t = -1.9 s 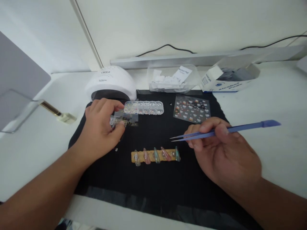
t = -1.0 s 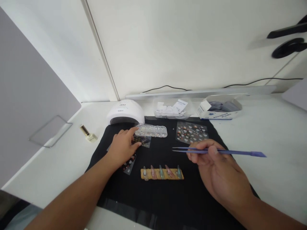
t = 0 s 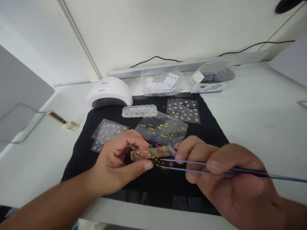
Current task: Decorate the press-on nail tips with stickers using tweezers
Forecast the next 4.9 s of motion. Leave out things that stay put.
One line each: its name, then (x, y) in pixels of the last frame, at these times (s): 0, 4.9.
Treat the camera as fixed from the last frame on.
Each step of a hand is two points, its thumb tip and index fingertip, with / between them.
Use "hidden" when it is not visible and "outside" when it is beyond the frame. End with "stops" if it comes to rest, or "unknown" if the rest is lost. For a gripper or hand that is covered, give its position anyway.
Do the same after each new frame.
blue-purple tweezers: (242, 172) (197, 176)
clear sticker sheet with yellow lettering and colorful designs: (160, 137) (155, 155)
left hand: (151, 163)/(150, 150) (154, 169)/(159, 164)
right hand: (255, 180)/(208, 174) (228, 196)/(199, 188)

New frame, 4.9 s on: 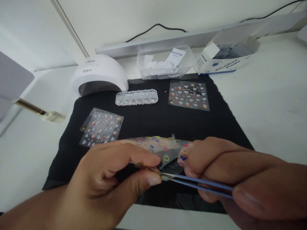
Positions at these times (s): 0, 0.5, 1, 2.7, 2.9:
blue-purple tweezers: (230, 190) (232, 191) (231, 200) hidden (231, 190)
left hand: (157, 171)/(166, 167) (156, 174)/(163, 167) (151, 178)/(162, 165) (154, 175)/(164, 160) (154, 174)/(163, 165)

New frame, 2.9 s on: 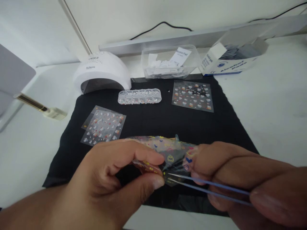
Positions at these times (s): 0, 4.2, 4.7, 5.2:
blue-purple tweezers: (242, 197) (239, 147) (241, 148) (249, 157)
clear sticker sheet with yellow lettering and colorful designs: (162, 153) (151, 135) (151, 136) (147, 131)

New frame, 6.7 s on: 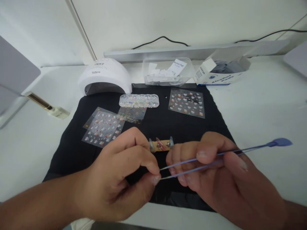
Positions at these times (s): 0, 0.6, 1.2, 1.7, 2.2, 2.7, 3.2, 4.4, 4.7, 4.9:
blue-purple tweezers: (226, 158) (225, 156) (226, 157) (228, 158) (231, 156) (230, 157) (230, 156) (254, 136) (271, 135) hidden
left hand: (150, 169)/(159, 177) (148, 173)/(153, 179) (154, 173)/(157, 172) (154, 171)/(153, 174) (148, 169)/(157, 175) (148, 172)/(158, 176) (149, 171)/(158, 172) (143, 155)/(153, 134) (139, 151)/(152, 134) (139, 148)/(150, 134)
right hand: (236, 149)/(213, 167) (233, 144)/(208, 159) (236, 145)/(211, 161) (240, 146)/(219, 162) (238, 140)/(217, 160) (241, 140)/(222, 159) (243, 142)/(222, 163) (240, 123)/(222, 135) (241, 123)/(216, 134) (277, 135)/(232, 148)

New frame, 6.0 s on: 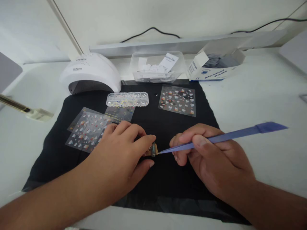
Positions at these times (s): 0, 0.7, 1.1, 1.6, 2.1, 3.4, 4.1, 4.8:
blue-purple tweezers: (222, 138) (211, 140) (211, 141) (213, 141) (211, 145) (212, 146) (212, 147) (217, 138)
left hand: (145, 152)/(155, 141) (151, 154)/(154, 141) (148, 150)/(155, 145) (149, 147)/(154, 143) (148, 151)/(150, 154) (143, 156)/(142, 167) (145, 159)/(144, 169) (141, 156)/(145, 165)
right hand: (189, 130)/(180, 142) (191, 129)/(182, 141) (186, 131)/(181, 144) (183, 131)/(179, 143) (189, 136)/(180, 145) (186, 137)/(176, 146) (188, 140)/(178, 147) (187, 124)/(186, 139)

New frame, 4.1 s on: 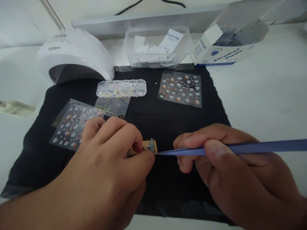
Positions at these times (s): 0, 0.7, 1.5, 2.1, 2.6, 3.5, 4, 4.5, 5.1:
blue-purple tweezers: (237, 149) (245, 137) (285, 118) (286, 110) (286, 109) hidden hidden hidden hidden
left hand: (141, 160)/(141, 171) (137, 157)/(141, 166) (142, 152)/(155, 158) (142, 155)/(158, 160) (143, 154)/(157, 158) (131, 142)/(135, 135) (137, 146)/(147, 132) (135, 143)/(150, 136) (133, 142)/(150, 142)
right hand: (198, 138)/(184, 147) (199, 117)/(195, 136) (215, 101)/(209, 122) (221, 99)/(218, 115) (220, 99)/(217, 114) (244, 96)/(228, 109) (245, 98)/(223, 109) (252, 94)/(225, 111) (248, 97)/(223, 113)

